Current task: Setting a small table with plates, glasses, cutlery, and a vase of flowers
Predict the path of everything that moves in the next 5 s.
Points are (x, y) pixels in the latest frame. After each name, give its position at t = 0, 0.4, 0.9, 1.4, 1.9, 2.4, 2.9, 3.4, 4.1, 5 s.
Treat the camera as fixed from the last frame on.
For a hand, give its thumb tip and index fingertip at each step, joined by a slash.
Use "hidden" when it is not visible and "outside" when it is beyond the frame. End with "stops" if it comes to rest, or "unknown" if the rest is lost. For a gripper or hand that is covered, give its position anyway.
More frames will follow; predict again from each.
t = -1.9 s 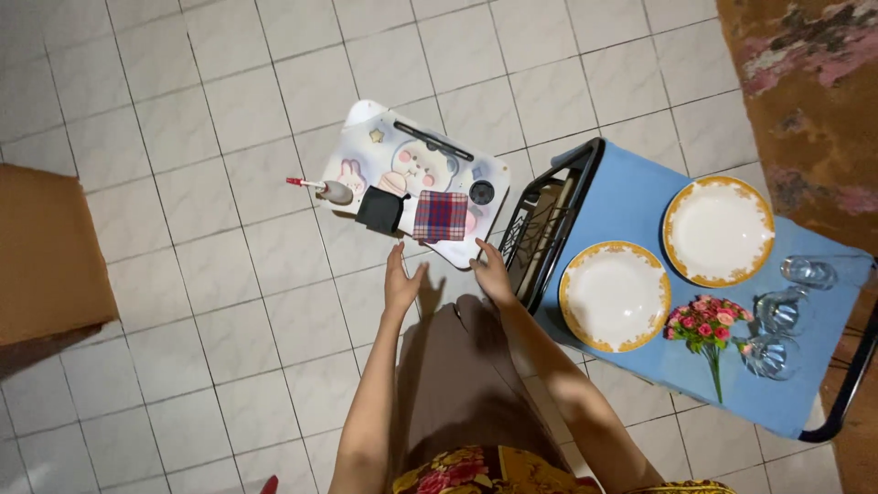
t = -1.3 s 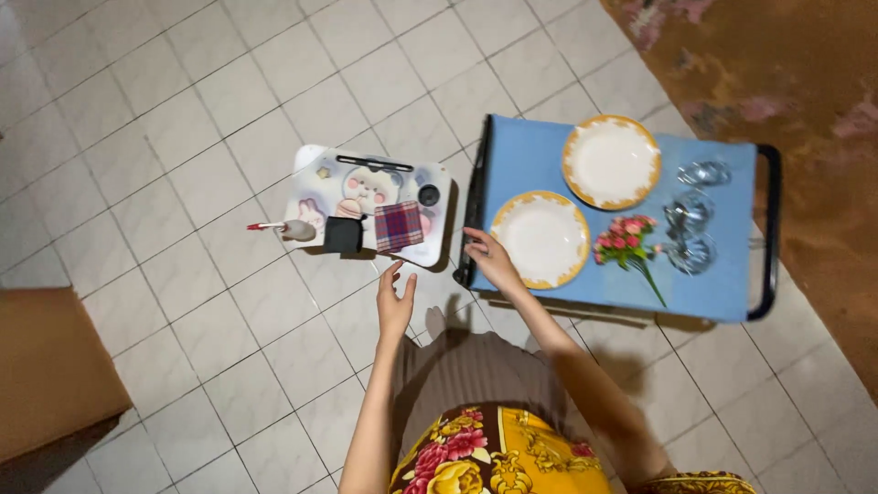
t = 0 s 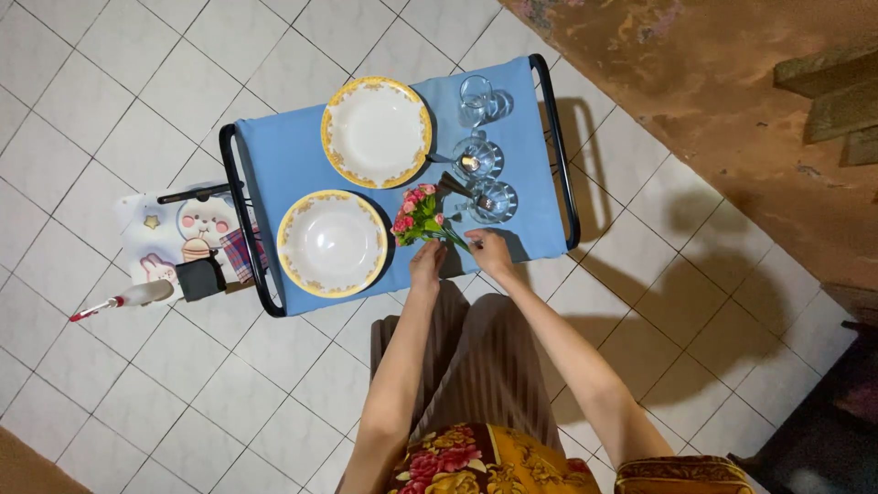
bouquet of pink artificial roses: (421, 217) (425, 217) (428, 214) (422, 195) (476, 57) (495, 33) (489, 62) (484, 82) (478, 73) (473, 102)
left hand: (435, 240)/(435, 239) (437, 239)/(437, 239) (442, 238)/(445, 237) (434, 228)/(438, 228) (464, 112)/(463, 108) (480, 81)/(477, 70) (479, 95)/(473, 85) (470, 109)/(463, 99) (466, 115)/(455, 110) (432, 234)/(433, 229)
right hand: (469, 242)/(465, 232) (466, 244)/(464, 237) (465, 247)/(462, 240) (459, 244)/(457, 236) (488, 135)/(488, 114) (505, 86)/(508, 60) (499, 97)/(503, 77) (498, 110)/(502, 98) (499, 107)/(504, 78) (517, 236)/(517, 227)

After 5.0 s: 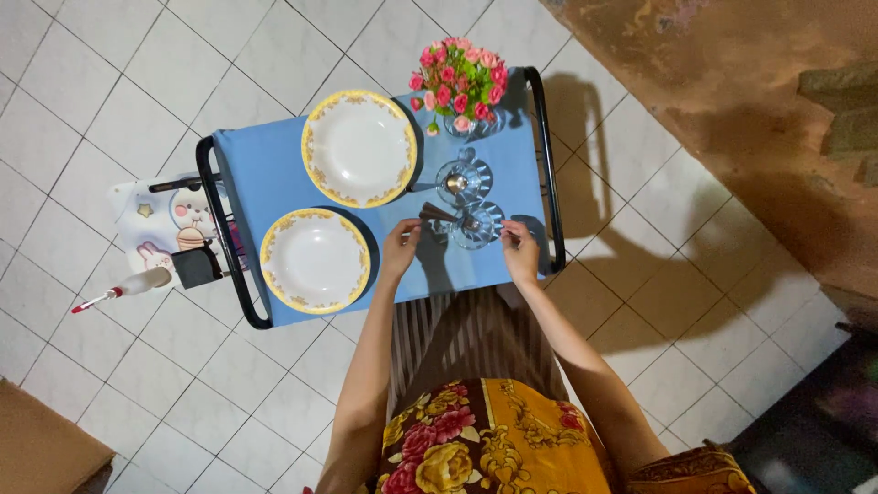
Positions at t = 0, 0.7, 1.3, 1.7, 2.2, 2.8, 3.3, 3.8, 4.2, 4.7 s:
ribbed clear glass mug: (477, 224) (458, 245) (419, 248) (415, 244) (388, 242) (381, 240) (374, 242) (375, 245) (386, 248) (389, 249)
metal fork: hidden (427, 235) (395, 248) (388, 246) (357, 249) (351, 235) (350, 233) (349, 234) (353, 234) (333, 226)
metal fork: hidden (429, 228) (393, 237) (388, 234) (356, 236) (355, 229) (356, 229) (354, 230) (352, 229) (317, 217)
left hand: (418, 227)/(419, 221) (431, 242)/(431, 241) (395, 251)/(396, 250) (390, 253)/(390, 247) (383, 268)/(363, 254) (375, 268)/(368, 258) (381, 266)/(375, 254) (376, 264)/(374, 255) stops
right hand: (503, 231)/(504, 222) (478, 250)/(478, 234) (446, 244)/(443, 229) (445, 245)/(441, 228) (448, 246)/(443, 230) (408, 256)/(403, 221) (397, 263)/(393, 221) (400, 263)/(399, 222) (412, 264)/(412, 225) (431, 259)/(424, 236)

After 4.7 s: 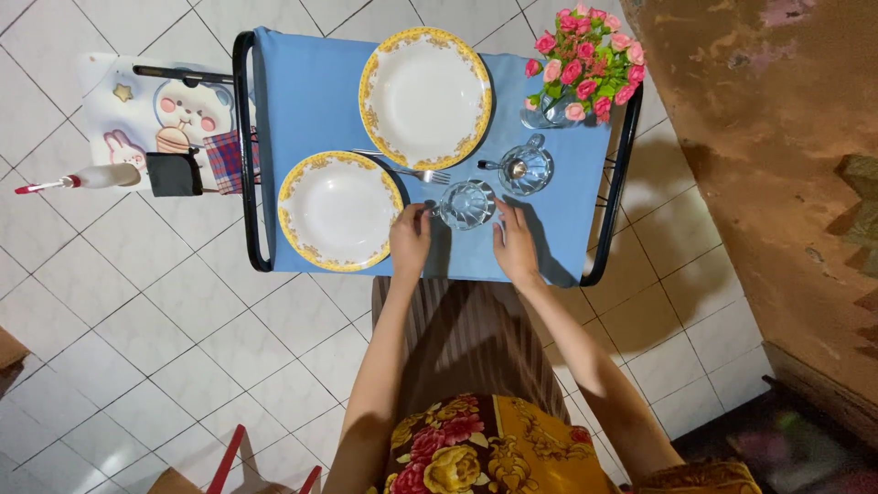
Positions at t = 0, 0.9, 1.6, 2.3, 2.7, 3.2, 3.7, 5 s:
metal fork: (409, 172) (409, 172) (409, 172) (409, 172) (374, 153) (404, 160) (401, 164) (371, 163)
metal fork: (390, 159) (390, 159) (390, 159) (390, 159) (390, 159) (374, 144) (376, 153) (369, 160)
left hand: (425, 212)/(423, 208) (353, 140)/(352, 129) (292, 206)/(270, 183) (293, 211)/(271, 190) (335, 162)/(331, 146) (365, 158)/(368, 136) (366, 160)/(369, 138) (367, 169)/(361, 160)
right hand: (494, 226)/(496, 199) (414, 150)/(412, 142) (394, 204)/(388, 184) (396, 213)/(395, 203) (385, 177)/(382, 164) (388, 153)/(385, 138) (384, 154)/(385, 145) (379, 170)/(380, 165)

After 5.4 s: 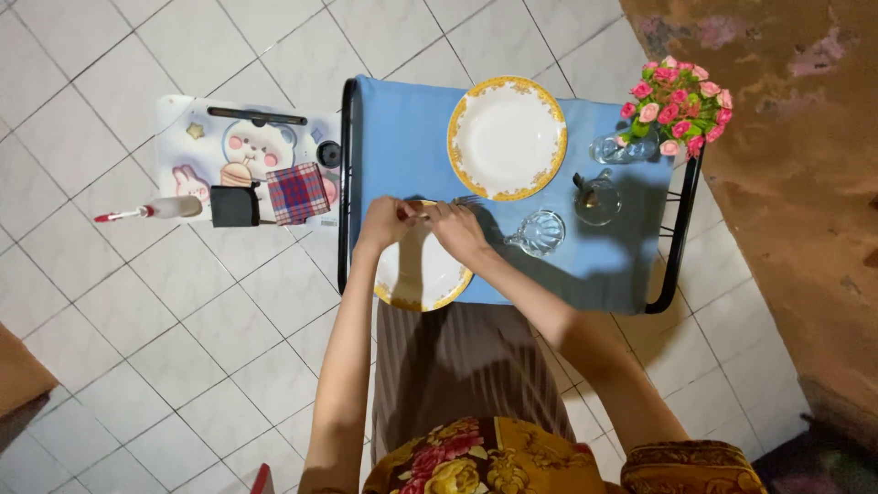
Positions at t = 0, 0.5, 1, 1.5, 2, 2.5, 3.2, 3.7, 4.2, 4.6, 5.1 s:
white plate with yellow rim: (506, 139) (506, 139) (506, 139) (506, 139) (502, 147) (492, 159) (479, 154) (456, 159) stops
ribbed clear glass mug: (597, 202) (597, 202) (597, 202) (597, 202) (597, 202) (597, 202) (597, 202) (597, 202) (583, 219) (563, 212) (553, 203)
metal fork: (428, 213) (404, 249) (396, 258) (420, 270) stops
metal fork: (424, 213) (396, 254) (390, 258) (413, 270) stops
metal spoon: (583, 189) (583, 189) (583, 189) (583, 189) (583, 189) (583, 189) (583, 189) (583, 189) (563, 206) (542, 203) (534, 195)
left hand: (416, 221)/(411, 217) (388, 276)/(384, 274) (378, 283)/(370, 283) (403, 246)/(394, 241) (436, 157)/(431, 140) (434, 162)/(436, 154) (427, 159)/(423, 154) (514, 201)/(516, 194) (555, 220)/(566, 205) (538, 218)/(555, 195) (534, 211)/(546, 189)
right hand: (430, 223)/(433, 212) (405, 268)/(391, 261) (403, 275)/(390, 264) (498, 213)/(502, 195) (526, 200)/(535, 178) (529, 203)/(531, 190) (526, 193)/(532, 181) (612, 237)/(635, 223) (600, 242)/(606, 216) (589, 234)/(590, 205) (583, 220)/(583, 195)

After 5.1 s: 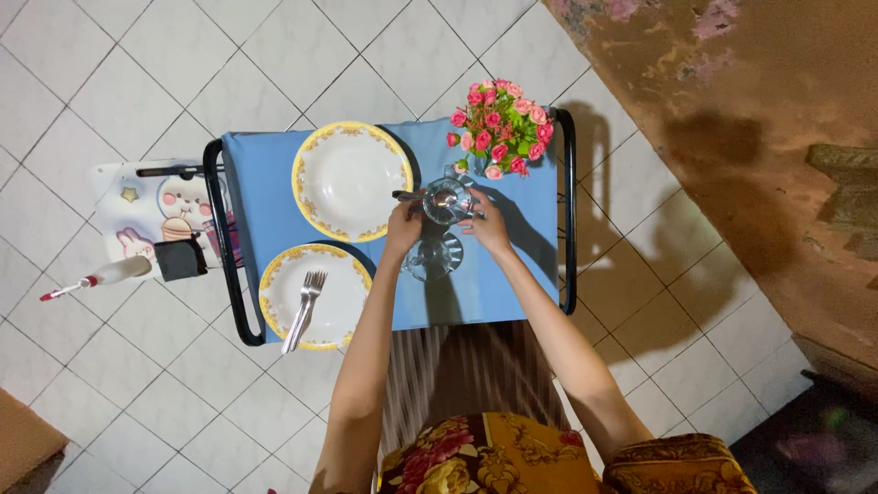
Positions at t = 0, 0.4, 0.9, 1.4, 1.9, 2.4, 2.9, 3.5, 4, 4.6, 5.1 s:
ribbed clear glass mug: (447, 200) (445, 202) (418, 206) stops
metal fork: (306, 310) (306, 310) (306, 310) (306, 310) (281, 319) (279, 313) (277, 314) (276, 314) (286, 310) (414, 291) (458, 291)
metal fork: (299, 309) (299, 309) (299, 309) (299, 309) (270, 322) (262, 323) (248, 333) (244, 342) stops
metal spoon: (418, 198) (417, 201) (384, 208) stops
left hand: (415, 215)/(423, 191) (405, 218)/(411, 204) (315, 221)/(320, 210) (263, 301)/(261, 297) (272, 340)/(267, 333) (272, 344)/(270, 336) (275, 320)/(274, 312) (275, 324)/(275, 315) (292, 309)/(293, 306) (412, 288)/(412, 285) (455, 281)/(452, 280)
right hand: (473, 213)/(470, 188) (476, 215)/(471, 191) (491, 207)/(484, 197) (401, 264)/(402, 256) (300, 330)/(306, 325) (290, 329)/(296, 325) (290, 333)/(296, 330) (288, 335)/(294, 329) (302, 334)/(305, 329) (415, 329)/(419, 316) (457, 323)/(461, 316)

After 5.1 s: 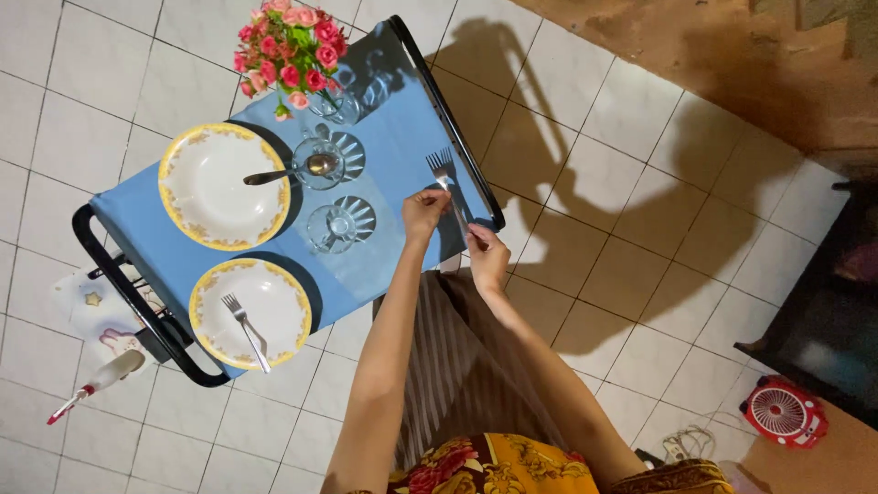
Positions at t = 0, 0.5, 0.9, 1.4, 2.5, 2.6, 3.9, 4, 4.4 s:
metal fork: (451, 196) (453, 195) (455, 193) (453, 190) (454, 189) (455, 191) (453, 176) stops
metal spoon: (287, 172) (287, 172) (287, 172) (287, 172) (287, 172) (287, 172) (287, 172) (287, 172) (205, 172)
left hand: (448, 192)/(446, 194) (449, 191)/(448, 195) (454, 190)/(446, 189) (457, 197)/(451, 178) (461, 202)/(455, 178) (461, 202)/(455, 178) (240, 207)/(233, 204) (229, 199)/(218, 194) (214, 183)/(213, 176)
right hand: (467, 233)/(470, 224) (475, 231)/(470, 222) (474, 233)/(471, 223) (478, 236)/(470, 222) (491, 258)/(476, 230) (489, 256)/(472, 228) (326, 192)/(317, 183) (281, 183)/(272, 175) (220, 183)/(213, 168)

